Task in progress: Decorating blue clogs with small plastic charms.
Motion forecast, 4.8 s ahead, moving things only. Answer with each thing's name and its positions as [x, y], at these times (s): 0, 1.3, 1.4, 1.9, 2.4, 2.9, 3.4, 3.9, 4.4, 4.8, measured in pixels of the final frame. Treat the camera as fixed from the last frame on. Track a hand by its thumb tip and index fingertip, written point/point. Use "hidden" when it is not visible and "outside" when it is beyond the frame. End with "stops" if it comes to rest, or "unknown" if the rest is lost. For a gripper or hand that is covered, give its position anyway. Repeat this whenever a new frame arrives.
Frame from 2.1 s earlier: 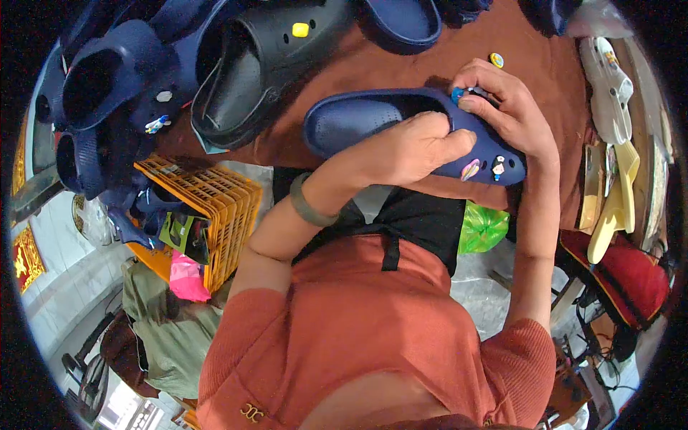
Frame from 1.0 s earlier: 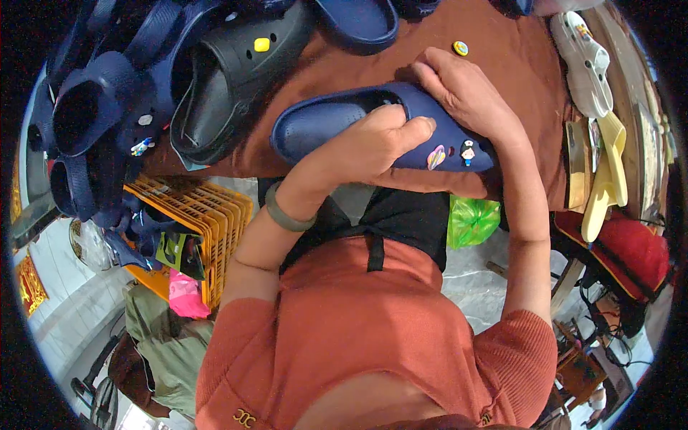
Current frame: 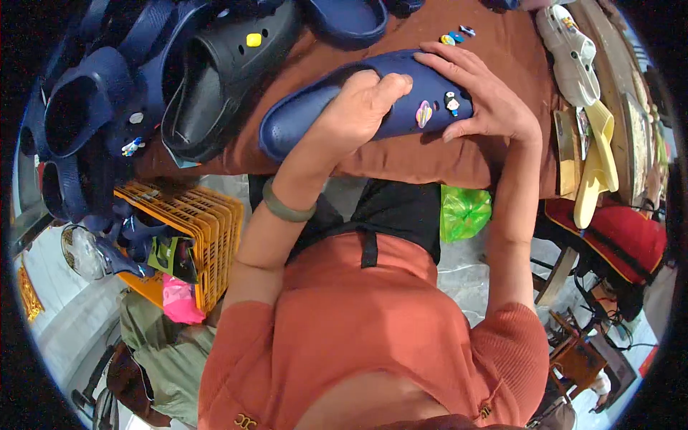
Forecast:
small sailor figure charm: [453, 103] hidden hidden hidden [457, 58] stops
pink planet charm: [424, 113] [423, 113] [423, 112] [426, 112] [426, 108] [425, 114] [424, 123] [424, 127] [425, 132] [428, 123]
left hand: [397, 102]/[408, 87] [399, 93]/[403, 92] [399, 94]/[402, 90] [415, 77]/[411, 106] [397, 105]/[409, 87] [401, 96]/[407, 88] [404, 77]/[403, 105] [396, 100]/[401, 91] [398, 106]/[412, 90] [421, 117]/[422, 94]
right hand: [449, 142]/[423, 65] [476, 57]/[453, 52] [485, 49]/[467, 45] [459, 84]/[462, 46] [407, 111]/[411, 65] [419, 118]/[419, 89] [425, 118]/[435, 119] [430, 122]/[438, 126] [432, 127]/[437, 131] [435, 119]/[442, 117]

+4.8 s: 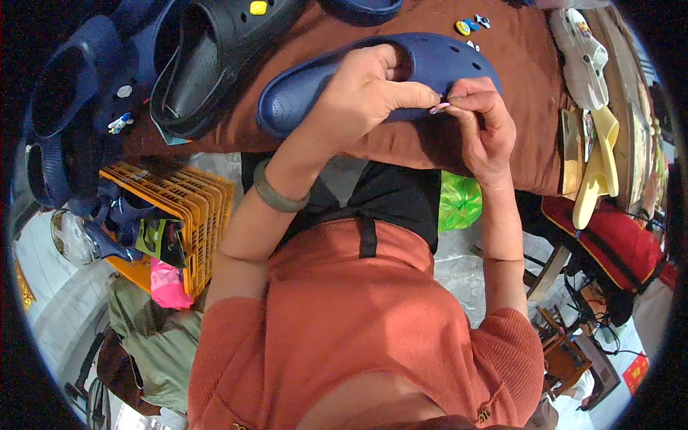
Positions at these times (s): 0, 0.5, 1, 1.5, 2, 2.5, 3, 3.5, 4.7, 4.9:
navy blue clog: [378, 83] [379, 83] [381, 80] [364, 100] [388, 77] [388, 79] [382, 81] [381, 79] [369, 85] [376, 85]
pink planet charm: [440, 107] [435, 113] [512, 59] [480, 33] [483, 34] stops
yellow ring charm: [462, 28] [462, 28] [462, 28] [462, 28] [463, 29] [485, 34] [481, 65] [506, 59] [482, 70] [478, 72]
left hand: [434, 100]/[435, 77] [421, 96]/[428, 82] [441, 97]/[447, 85] [385, 133]/[387, 123] [430, 100]/[433, 98] [424, 104]/[430, 90] [416, 102]/[433, 106] [436, 98]/[435, 100] [431, 103]/[425, 105] [437, 104]/[429, 104]
right hand: [447, 104]/[455, 102] [443, 116]/[449, 112] [521, 66]/[523, 61] [472, 39]/[477, 26] [466, 38]/[466, 17] [483, 43]/[479, 34] [485, 78]/[481, 67] [514, 51]/[495, 50] [493, 109]/[486, 71] [507, 81]/[492, 67]

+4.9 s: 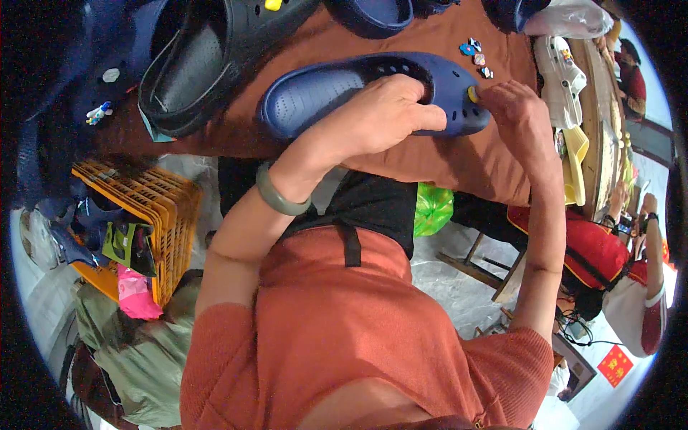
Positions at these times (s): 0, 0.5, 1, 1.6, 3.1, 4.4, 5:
navy blue clog: [374, 97] [374, 94] [377, 95] [384, 93] [397, 94] [390, 117] [406, 120]
pink planet charm: [479, 59] [479, 59] [479, 59] [479, 59] [497, 54] [464, 105] [425, 96]
yellow ring charm: [473, 95] [473, 93] [473, 93] [489, 96] [497, 98] [501, 137] [497, 134]
left hand: [432, 121]/[422, 119] [432, 116]/[426, 113] [430, 118]/[423, 115] [435, 123]/[425, 115] [427, 120]/[421, 113] [420, 177]/[427, 157] [406, 173]/[402, 162]
right hand: [493, 103]/[482, 89] [483, 95]/[482, 86] [483, 92]/[478, 80] [483, 93]/[478, 72] [497, 57]/[493, 51] [467, 117]/[463, 104] [446, 126]/[410, 92]

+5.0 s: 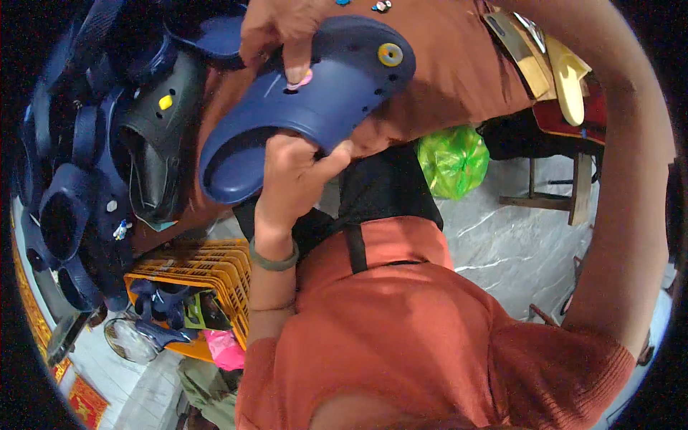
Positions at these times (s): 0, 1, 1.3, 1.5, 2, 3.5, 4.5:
navy blue clog: [306, 107] [287, 130] [287, 127] [285, 131] [289, 124] [284, 92] [285, 99]
blue round charm: [343, 2] [343, 2] [343, 2] hidden hidden outside [303, 43]
pink planet charm: [302, 77] [316, 100] [317, 99] [317, 109] [312, 96] [283, 56] [295, 58]
yellow ring charm: [390, 54] [397, 74] [394, 75] [395, 75] [395, 75] [374, 37] hidden
left hand: [344, 150]/[338, 143] [358, 134]/[347, 90] [360, 138]/[345, 101] [358, 139]/[341, 121] [336, 115]/[335, 105] [333, 101]/[321, 53] [349, 119]/[350, 103]
right hand: [324, 90]/[302, 80] [333, 100]/[327, 81] [334, 95]/[293, 68] [332, 102]/[291, 73] [318, 90]/[300, 55] outside [334, 45]/[321, 32]

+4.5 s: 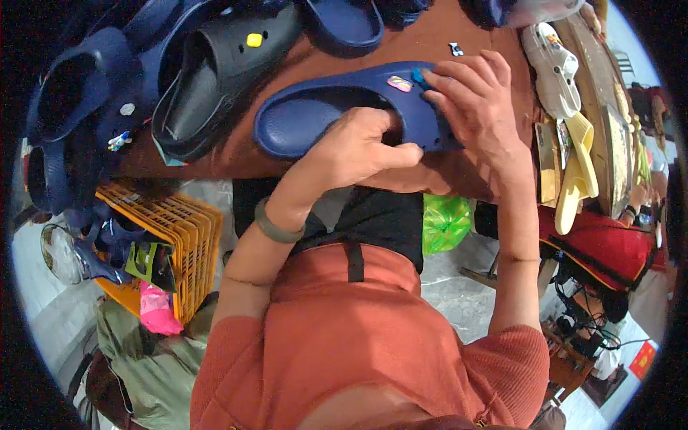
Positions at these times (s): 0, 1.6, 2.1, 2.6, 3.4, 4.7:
navy blue clog: [365, 110] [369, 120] [376, 114] [380, 107] [369, 100] [377, 99]
blue round charm: [419, 77] [415, 96] [429, 86] [416, 69] [403, 56] [407, 53]
pink planet charm: [400, 83] [401, 105] [401, 90] [384, 67] [379, 55] [380, 53]
yellow ring charm: hidden [471, 136] [474, 128] [461, 98] [456, 78] [458, 77]
white and blue figure charm: [456, 49] [456, 49] [456, 49] [456, 49] [421, 119] [409, 103]
left hand: [414, 159]/[416, 144] [419, 176]/[385, 174] [408, 167]/[384, 163] [403, 125]/[402, 119] [408, 95]/[407, 101] [417, 107]/[401, 99]
right hand: [432, 91]/[432, 76] [422, 109]/[401, 72] [488, 56]/[480, 51] [467, 51]/[464, 47] [432, 118]/[431, 112] [495, 71]/[494, 66]

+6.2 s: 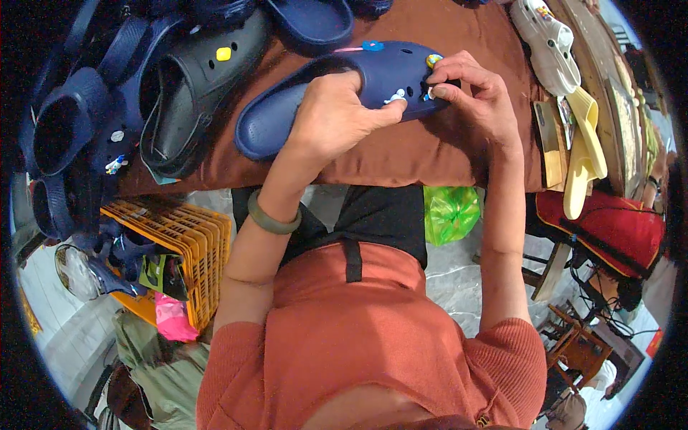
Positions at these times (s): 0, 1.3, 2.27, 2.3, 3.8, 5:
left hand: [396, 106]/[379, 92] [401, 111]/[364, 115] [369, 106]/[343, 94] [354, 103]/[328, 90] unknown
right hand: [435, 95]/[432, 84] [427, 125]/[427, 86] [408, 122]/[440, 78] [409, 120]/[443, 77] [415, 124]/[427, 101] [504, 123]/[486, 95]

